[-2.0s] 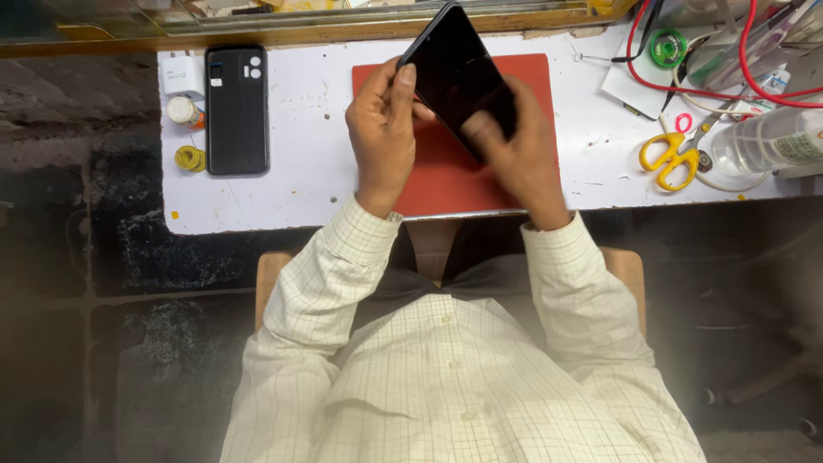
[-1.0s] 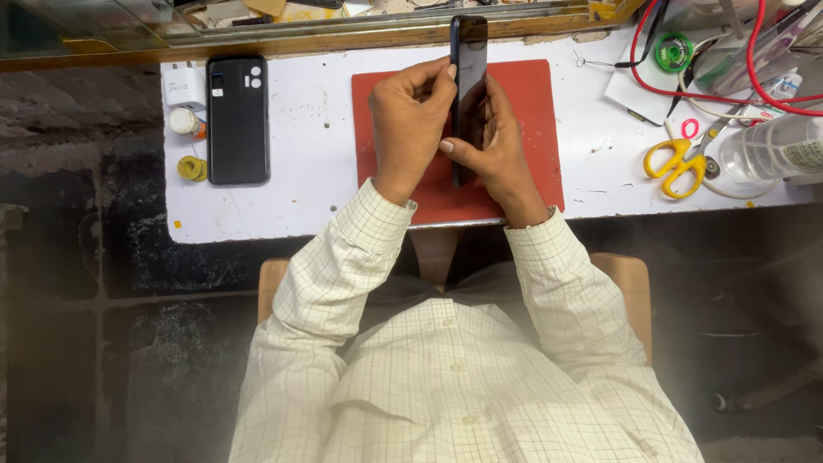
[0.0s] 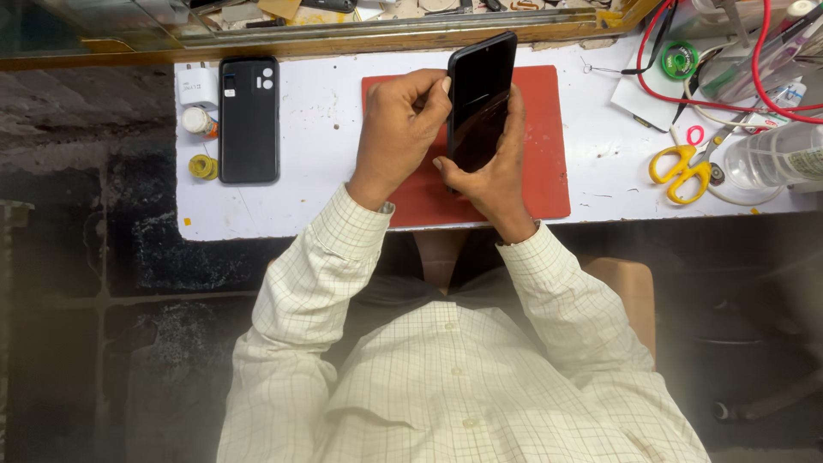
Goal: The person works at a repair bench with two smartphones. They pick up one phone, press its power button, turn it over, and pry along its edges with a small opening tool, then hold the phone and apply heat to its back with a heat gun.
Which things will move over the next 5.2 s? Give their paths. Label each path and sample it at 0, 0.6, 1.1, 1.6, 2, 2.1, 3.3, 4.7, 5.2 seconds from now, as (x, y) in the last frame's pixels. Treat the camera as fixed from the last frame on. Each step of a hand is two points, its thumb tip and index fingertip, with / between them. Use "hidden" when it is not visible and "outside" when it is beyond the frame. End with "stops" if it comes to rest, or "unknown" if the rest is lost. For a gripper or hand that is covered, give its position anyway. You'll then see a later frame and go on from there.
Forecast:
blue smartphone: (480, 105) (478, 116) (472, 120) (461, 133) (455, 136) (453, 137) (448, 132) (427, 137) (460, 162)
left hand: (449, 81)/(457, 92) (440, 104)/(446, 110) (431, 111)/(427, 121) (423, 120)/(416, 144) (412, 123)/(404, 149) (408, 122)/(398, 146) (405, 114)/(400, 127) (405, 104)/(401, 90) (398, 158)/(405, 144)
right hand: (436, 160)/(507, 81) (439, 163)/(510, 86) (441, 166)/(509, 89) (437, 169)/(500, 98) (435, 169)/(493, 100) (434, 168)/(491, 100) (436, 170)/(489, 98) (418, 180)/(460, 105) (488, 177)/(464, 134)

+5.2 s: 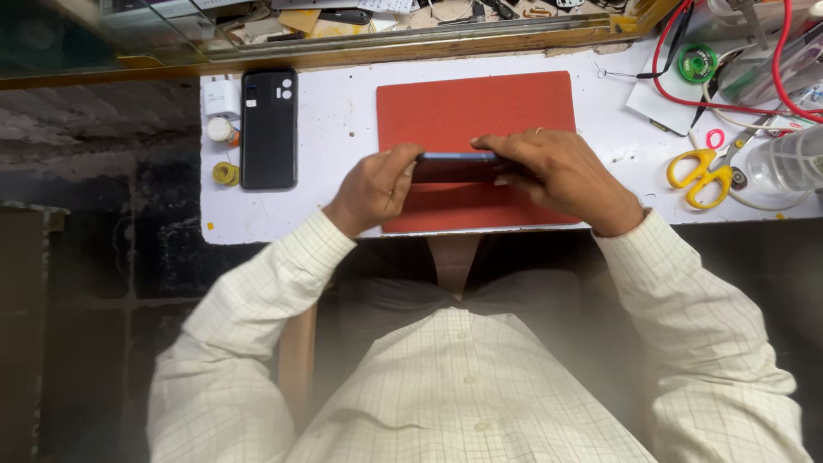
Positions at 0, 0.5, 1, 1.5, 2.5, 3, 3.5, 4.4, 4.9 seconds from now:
blue smartphone: (473, 167) (460, 182) (450, 184) (442, 180) (503, 195) (520, 179) (495, 172) (464, 168) (458, 172)
left hand: (411, 164)/(419, 150) (404, 187)/(410, 177) (395, 186)/(391, 186) (395, 183)/(390, 184) (479, 197)/(471, 194) (494, 182)/(493, 176) (466, 175)/(479, 162) (414, 184)/(406, 174) (424, 179)/(419, 168)
right hand: (501, 182)/(477, 140) (498, 189)/(468, 155) (498, 194)/(467, 160) (489, 192)/(458, 157) (503, 208)/(523, 134) (507, 188)/(522, 166) (507, 186)/(502, 163) (440, 188)/(460, 150) (432, 194)/(444, 176)

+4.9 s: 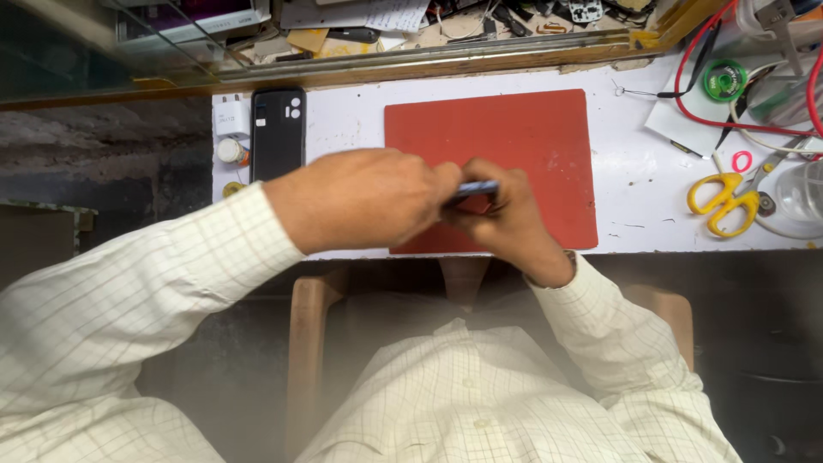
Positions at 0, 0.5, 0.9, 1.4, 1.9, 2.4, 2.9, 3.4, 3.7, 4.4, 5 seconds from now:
blue smartphone: (465, 194) (462, 172) (464, 178) (456, 175) (458, 159) (459, 160) (459, 163) (460, 172) (459, 172) (443, 147) (497, 153)
left hand: (430, 203)/(425, 191) (482, 198)/(468, 185) (428, 434)/(435, 420) (455, 385)/(456, 397) (455, 141)/(465, 125) (462, 141)/(465, 128) (460, 145)/(464, 131) (462, 164)/(465, 150) (464, 160)/(468, 152) (423, 125)/(419, 108) (439, 174)/(439, 146)
right hand: (440, 213)/(452, 196) (439, 213)/(447, 197) (439, 194)/(446, 171) (436, 191)/(444, 166) (433, 178)/(447, 149) (434, 176)/(449, 150) (432, 178)/(446, 153) (436, 184)/(446, 165) (438, 183)/(446, 166) (455, 190)/(471, 158) (567, 109)/(562, 103)

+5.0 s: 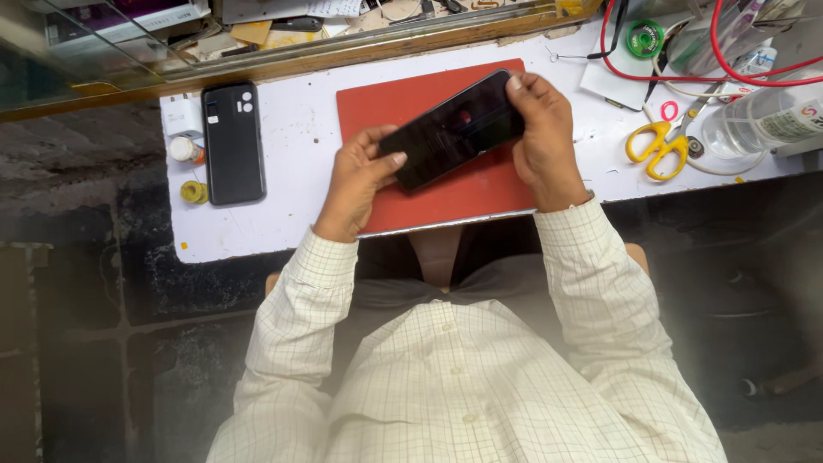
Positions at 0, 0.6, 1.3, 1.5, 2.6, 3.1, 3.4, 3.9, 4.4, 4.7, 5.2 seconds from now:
blue smartphone: (453, 131) (446, 117) (417, 119) (425, 124) (453, 139) (449, 141) (449, 142) (448, 142) (436, 148) (437, 140) (441, 138)
left hand: (400, 158)/(397, 131) (480, 141)/(426, 73) (363, 106)/(408, 53) (379, 117)/(408, 65) (417, 124)/(401, 114) (412, 119)/(399, 116) (410, 123)/(399, 116) (410, 123)/(398, 117) (385, 135)/(387, 123) (389, 119)/(388, 105) (392, 114)/(390, 100)
right hand: (512, 82)/(507, 77) (470, 45)/(465, 39) (481, 158)/(481, 131) (473, 160)/(479, 127) (494, 147)/(504, 119) (490, 143)/(496, 110) (491, 144)/(497, 111) (489, 143)/(497, 109) (550, 131)/(562, 107) (493, 169)/(494, 158) (469, 162)/(467, 153)

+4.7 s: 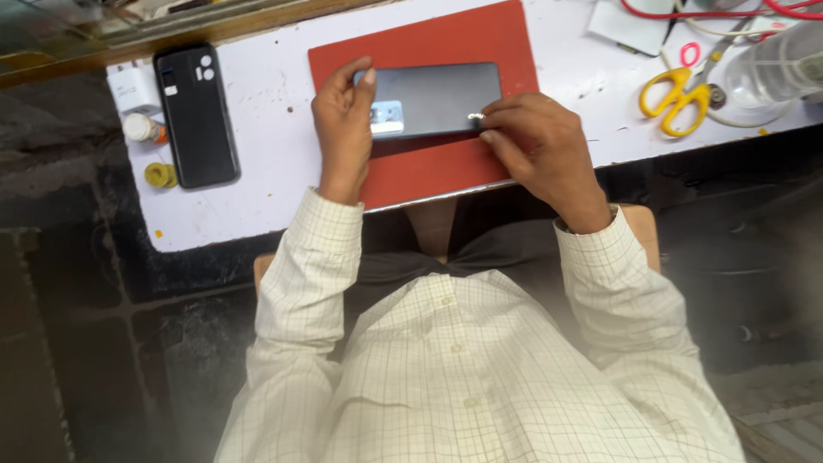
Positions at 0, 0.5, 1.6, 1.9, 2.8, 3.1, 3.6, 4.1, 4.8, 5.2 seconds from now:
blue smartphone: (427, 100) (432, 98) (435, 101) (447, 109) (454, 114) (451, 114) (448, 118) (445, 111) (445, 94) (449, 89)
left hand: (374, 78)/(371, 62) (376, 72)/(373, 55) (391, 89)/(372, 51) (397, 109)/(383, 65) (405, 122)/(392, 79) (402, 120)/(396, 87) (403, 111)/(391, 71) (401, 101)/(380, 51) (408, 96)/(415, 57) (418, 97)/(420, 57)
right hand: (490, 131)/(490, 119) (464, 124)/(461, 114) (463, 118)/(464, 96) (467, 102)/(456, 85) (468, 116)/(451, 97) (484, 115)/(502, 83) (485, 138)/(496, 126) (479, 140)/(489, 133) (440, 158)/(468, 89) (437, 157)/(471, 84)

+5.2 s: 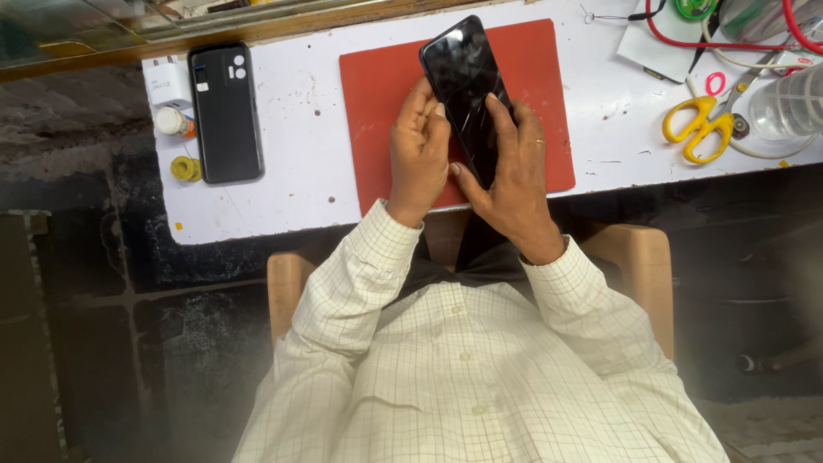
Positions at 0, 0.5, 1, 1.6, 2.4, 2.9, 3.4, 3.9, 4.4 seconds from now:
blue smartphone: (472, 102) (476, 102) (448, 98) (480, 116) (473, 116) (470, 116) (466, 118) (464, 118) (505, 120)
left hand: (441, 108)/(445, 69) (439, 98)/(452, 79) (380, 64)/(408, 50) (408, 123)/(418, 117) (423, 113)/(409, 124) (431, 106)/(415, 109) (446, 108)/(429, 106) (451, 104)/(438, 105) (488, 114)/(477, 108)
right hand: (455, 168)/(495, 99) (459, 169)/(496, 101) (448, 165)/(502, 105) (528, 120)/(544, 97) (519, 123)/(533, 98) (511, 127)/(526, 102) (503, 129)/(520, 103) stops

